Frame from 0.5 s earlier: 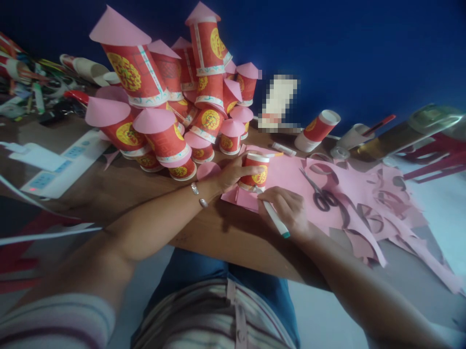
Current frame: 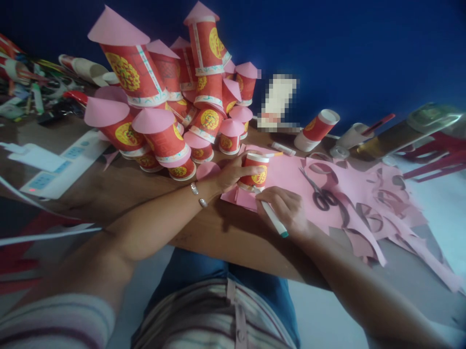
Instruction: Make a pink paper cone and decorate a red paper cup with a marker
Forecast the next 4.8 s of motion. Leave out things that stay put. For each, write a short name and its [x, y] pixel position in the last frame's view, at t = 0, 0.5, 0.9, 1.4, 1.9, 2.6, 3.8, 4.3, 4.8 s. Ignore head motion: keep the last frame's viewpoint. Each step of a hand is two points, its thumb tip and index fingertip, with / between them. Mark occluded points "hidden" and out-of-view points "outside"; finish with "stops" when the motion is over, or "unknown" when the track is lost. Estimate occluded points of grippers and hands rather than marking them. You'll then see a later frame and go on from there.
right hand: [260, 199]/[257, 201] [262, 199]/[258, 203] [261, 199]/[258, 204] [258, 205]/[255, 207] [254, 206]/[252, 208] [262, 200]/[258, 202] stops

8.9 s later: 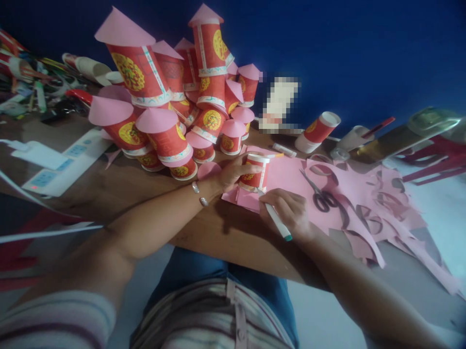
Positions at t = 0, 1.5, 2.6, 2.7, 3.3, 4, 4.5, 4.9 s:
right hand: [263, 200]/[260, 204] [264, 199]/[260, 202] [263, 199]/[260, 202] [263, 199]/[259, 202] [263, 200]/[259, 203] [264, 200]/[262, 205] [259, 206]/[255, 208] [256, 206]/[253, 208]

